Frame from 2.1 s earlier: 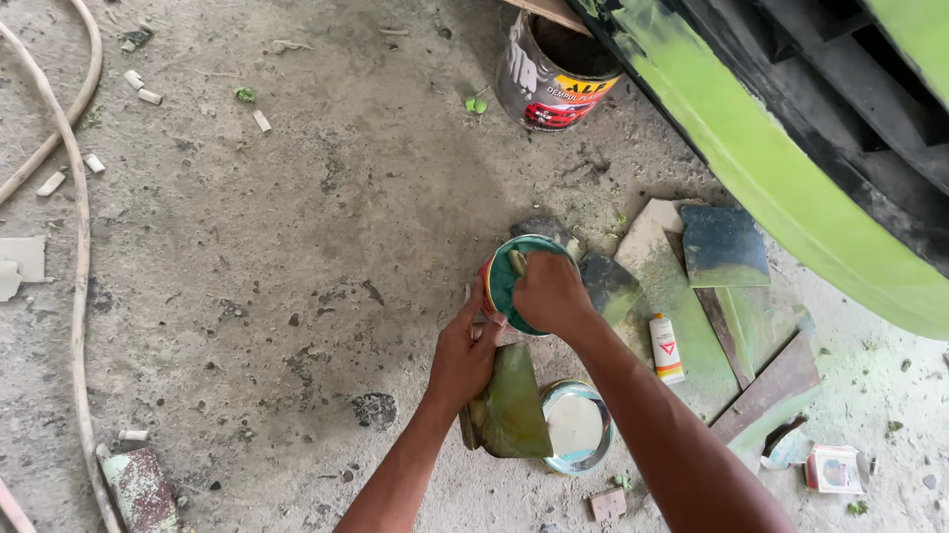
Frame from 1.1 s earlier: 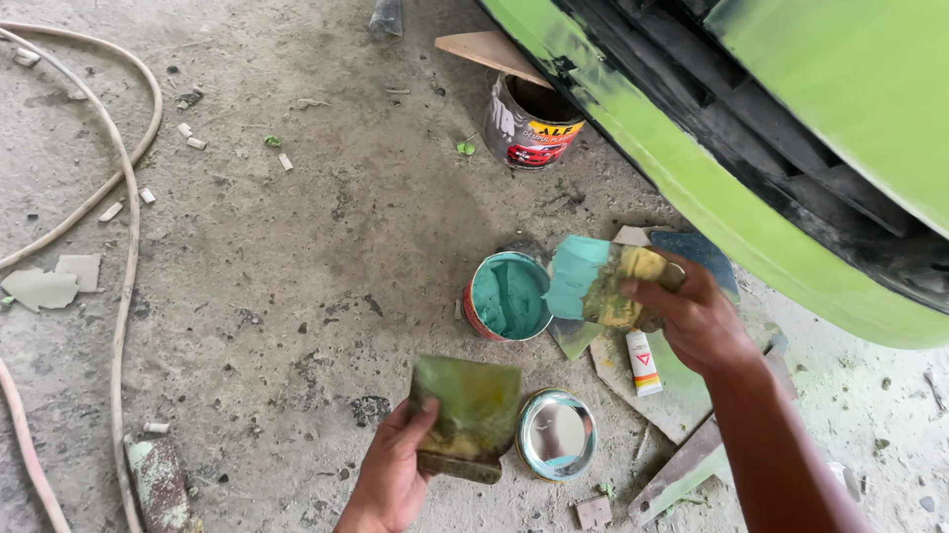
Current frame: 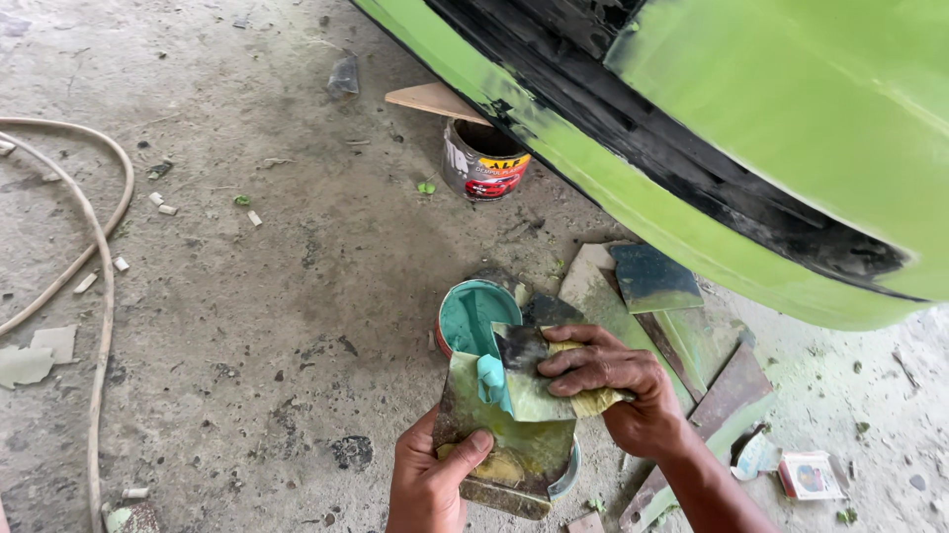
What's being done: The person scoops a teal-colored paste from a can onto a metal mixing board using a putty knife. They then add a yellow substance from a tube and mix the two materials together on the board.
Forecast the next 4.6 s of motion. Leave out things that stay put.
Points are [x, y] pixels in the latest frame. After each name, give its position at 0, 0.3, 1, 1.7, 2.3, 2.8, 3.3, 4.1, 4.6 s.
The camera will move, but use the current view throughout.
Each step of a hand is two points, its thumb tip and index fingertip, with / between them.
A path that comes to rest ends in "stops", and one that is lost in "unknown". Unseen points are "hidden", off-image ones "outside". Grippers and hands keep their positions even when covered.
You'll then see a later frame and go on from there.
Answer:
wide green-stained metal scraper used as a mixing board: [501, 441] [506, 440] [480, 422] [481, 429] [472, 439] [478, 387] [488, 428] [555, 419] [528, 418]
putty knife with a yellowish grip: [552, 375] [558, 362] [592, 371] [616, 387] [586, 421] [606, 404] [629, 383] [662, 377] [665, 356]
left hand: [488, 432]/[489, 392] [487, 440]/[488, 397] [462, 427]/[462, 395] [464, 436]/[468, 398] [393, 449]/[380, 435] [413, 367]/[442, 364] [468, 432]/[472, 388] [539, 426]/[549, 391] [512, 425]/[514, 388]
right hand: [569, 387]/[553, 394] [572, 372]/[557, 377] [619, 395]/[599, 358] [637, 412]/[624, 379] [605, 448]/[597, 426] [607, 379]/[599, 356] [654, 411]/[640, 373] [669, 362]/[667, 356] [678, 376]/[674, 352]

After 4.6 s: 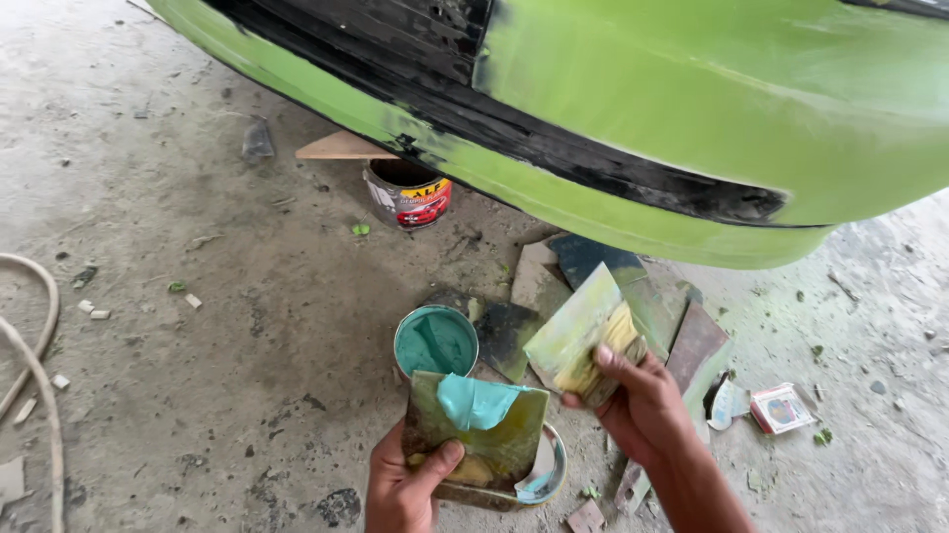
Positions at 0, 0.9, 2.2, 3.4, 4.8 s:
wide green-stained metal scraper used as a mixing board: [473, 432] [459, 445] [501, 456] [452, 413] [488, 432]
putty knife with a yellowish grip: [586, 341] [551, 382] [552, 408] [527, 375] [539, 371]
left hand: [457, 443]/[456, 407] [437, 445]/[441, 397] [477, 464]/[489, 428] [455, 436]/[429, 393] [476, 447]/[472, 402]
right hand: [598, 356]/[595, 334] [554, 398]/[544, 384] [553, 419]/[525, 385] [528, 374]/[540, 383] [550, 376]/[530, 376]

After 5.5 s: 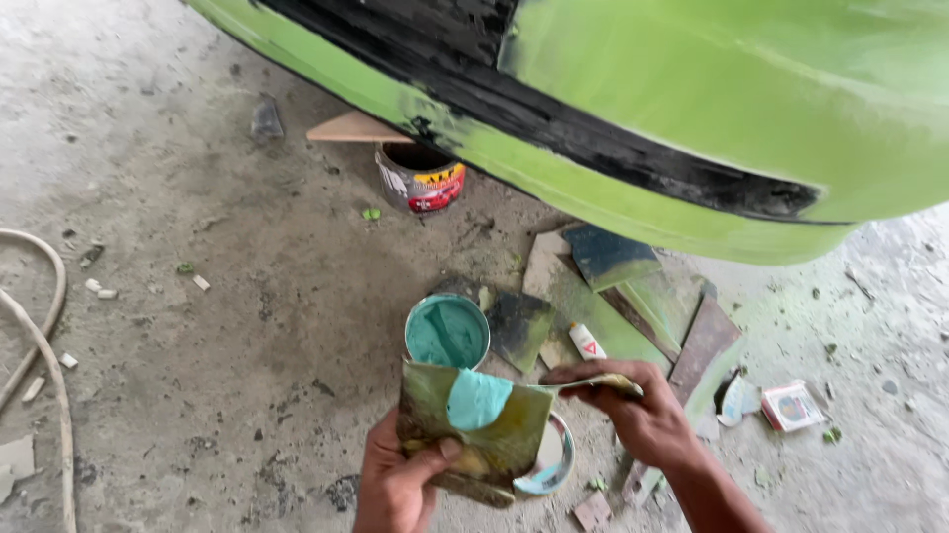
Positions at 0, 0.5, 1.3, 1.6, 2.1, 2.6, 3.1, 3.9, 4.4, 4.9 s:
wide green-stained metal scraper used as a mixing board: [473, 428] [475, 426] [469, 427] [452, 423] [316, 416] [333, 413] [435, 399] [436, 404] [436, 410] [456, 425]
putty knife with a yellowish grip: [590, 385] [571, 385] [573, 373] [563, 399] [436, 360] [444, 343] [520, 329] [551, 322] [566, 356] [566, 386]
left hand: [456, 443]/[459, 401] [461, 437]/[456, 392] [451, 447]/[448, 404] [437, 445]/[431, 402] [310, 445]/[291, 412] [327, 439]/[311, 405] [424, 425]/[419, 386] [421, 429]/[416, 392] [422, 433]/[417, 398] [439, 441]/[438, 399]
right hand: [585, 389]/[554, 380] [574, 400]/[552, 384] [573, 404]/[562, 380] [546, 407]/[524, 401] [449, 352]/[427, 350] [465, 333]/[438, 335] [548, 330]/[524, 310] [553, 329]/[528, 310] [566, 380]/[548, 368] [554, 386]/[524, 375]

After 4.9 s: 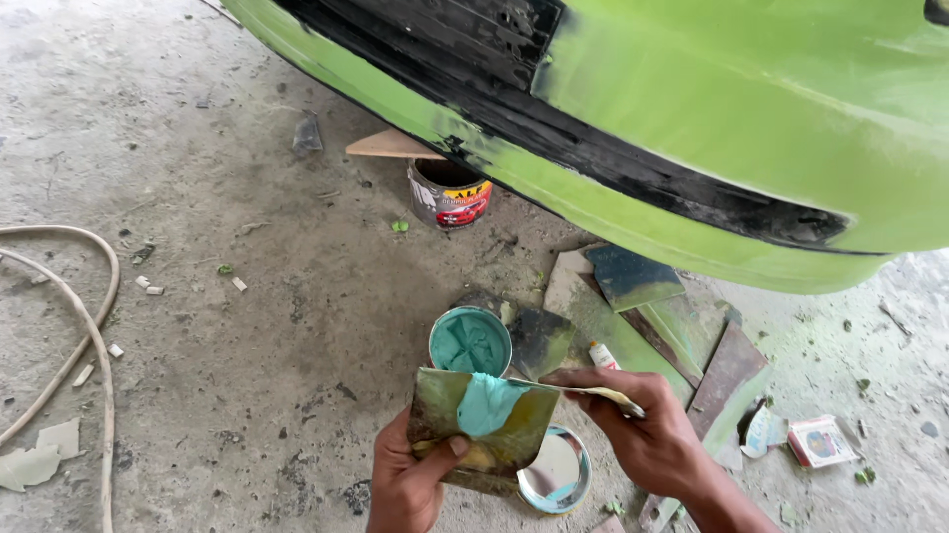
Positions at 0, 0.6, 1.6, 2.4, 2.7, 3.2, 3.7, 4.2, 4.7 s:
wide green-stained metal scraper used as a mixing board: [482, 426] [474, 424] [540, 432] [562, 415] [542, 423] [538, 430] [500, 420] [521, 439] [506, 427]
putty knife with a yellowish grip: [590, 394] [607, 378] [616, 319] [593, 384] [614, 386] [574, 374] [611, 360] [599, 372] [626, 374]
left hand: [466, 441]/[465, 401] [463, 445]/[458, 406] [525, 452]/[517, 406] [534, 429]/[550, 397] [525, 441]/[541, 414] [520, 450]/[538, 409] [485, 438]/[483, 394] [501, 450]/[504, 399] [491, 445]/[488, 404]
right hand: [578, 393]/[549, 381] [609, 395]/[590, 363] [631, 312]/[631, 302] [594, 389]/[562, 358] [610, 388]/[576, 355] [589, 381]/[578, 347] [621, 382]/[617, 351] [597, 394]/[603, 396] [640, 393]/[630, 359]

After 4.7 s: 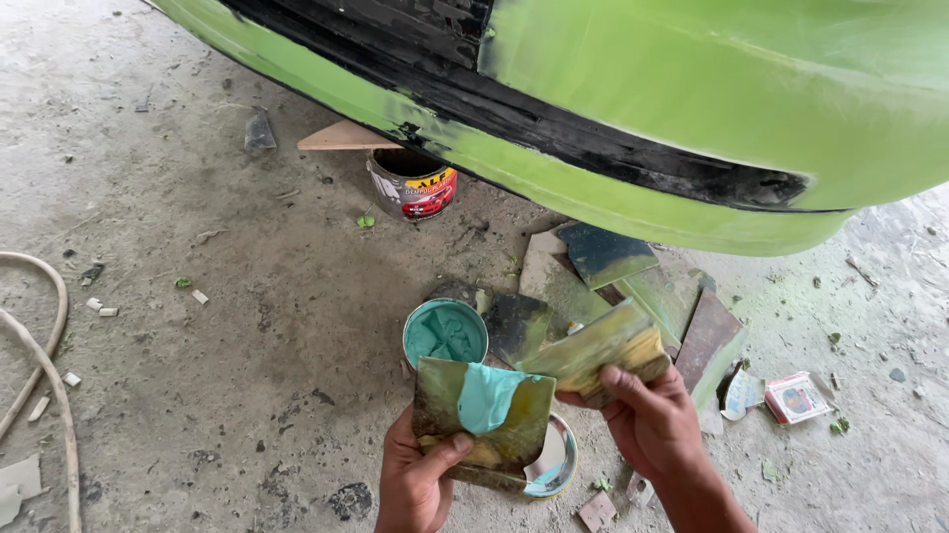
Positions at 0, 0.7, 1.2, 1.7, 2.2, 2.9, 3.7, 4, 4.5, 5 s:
wide green-stained metal scraper used as a mixing board: [480, 419] [484, 423] [464, 419] [489, 425] [466, 415] [533, 400] [524, 412] [506, 423] [500, 410] [518, 438]
putty knife with a yellowish grip: [596, 355] [599, 363] [579, 392] [607, 349] [576, 408] [654, 420] [606, 329] [600, 351] [597, 365] [599, 366]
left hand: [466, 440]/[460, 398] [469, 438]/[466, 396] [447, 436]/[445, 392] [469, 443]/[471, 402] [443, 438]/[447, 389] [511, 427]/[531, 400] [503, 436]/[508, 396] [487, 439]/[488, 395] [484, 430]/[481, 390] [495, 456]/[499, 398]
right hand: [610, 374]/[599, 339] [610, 385]/[601, 356] [573, 407]/[559, 390] [617, 371]/[608, 332] [611, 416]/[557, 396] [618, 400]/[588, 383] [617, 340]/[606, 325] [609, 358]/[597, 342] [613, 379]/[613, 343] [602, 372]/[594, 359]

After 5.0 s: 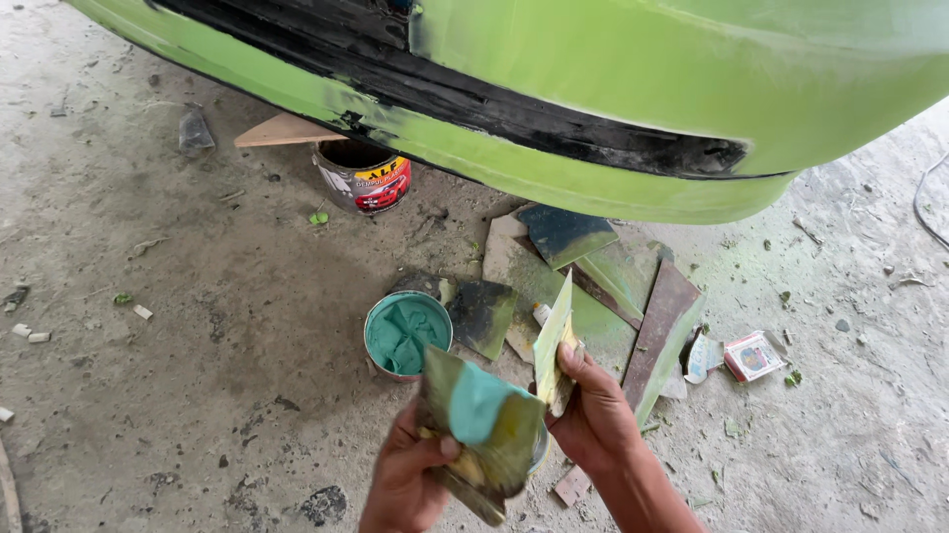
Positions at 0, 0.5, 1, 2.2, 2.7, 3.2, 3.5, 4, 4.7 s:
wide green-stained metal scraper used as a mixing board: [480, 426] [509, 427] [498, 421] [432, 411] [419, 386] [441, 385] [443, 382] [448, 385] [441, 400]
putty knife with a yellowish grip: [558, 346] [556, 353] [543, 370] [561, 365] [517, 361] [508, 359] [502, 361] [488, 368] [495, 359]
left hand: [458, 447]/[459, 389] [489, 446]/[499, 409] [479, 441]/[498, 402] [413, 431]/[407, 381] [421, 414]/[401, 371] [444, 412]/[417, 358] [448, 416]/[417, 356] [459, 425]/[438, 355] [439, 409]/[432, 366]
right hand: [560, 351]/[553, 339] [550, 343]/[523, 326] [540, 363]/[525, 346] [557, 367]/[543, 359] [522, 362]/[526, 352] [503, 357]/[513, 344] [495, 358]/[504, 335] [475, 365]/[484, 352] [544, 364]/[525, 354]

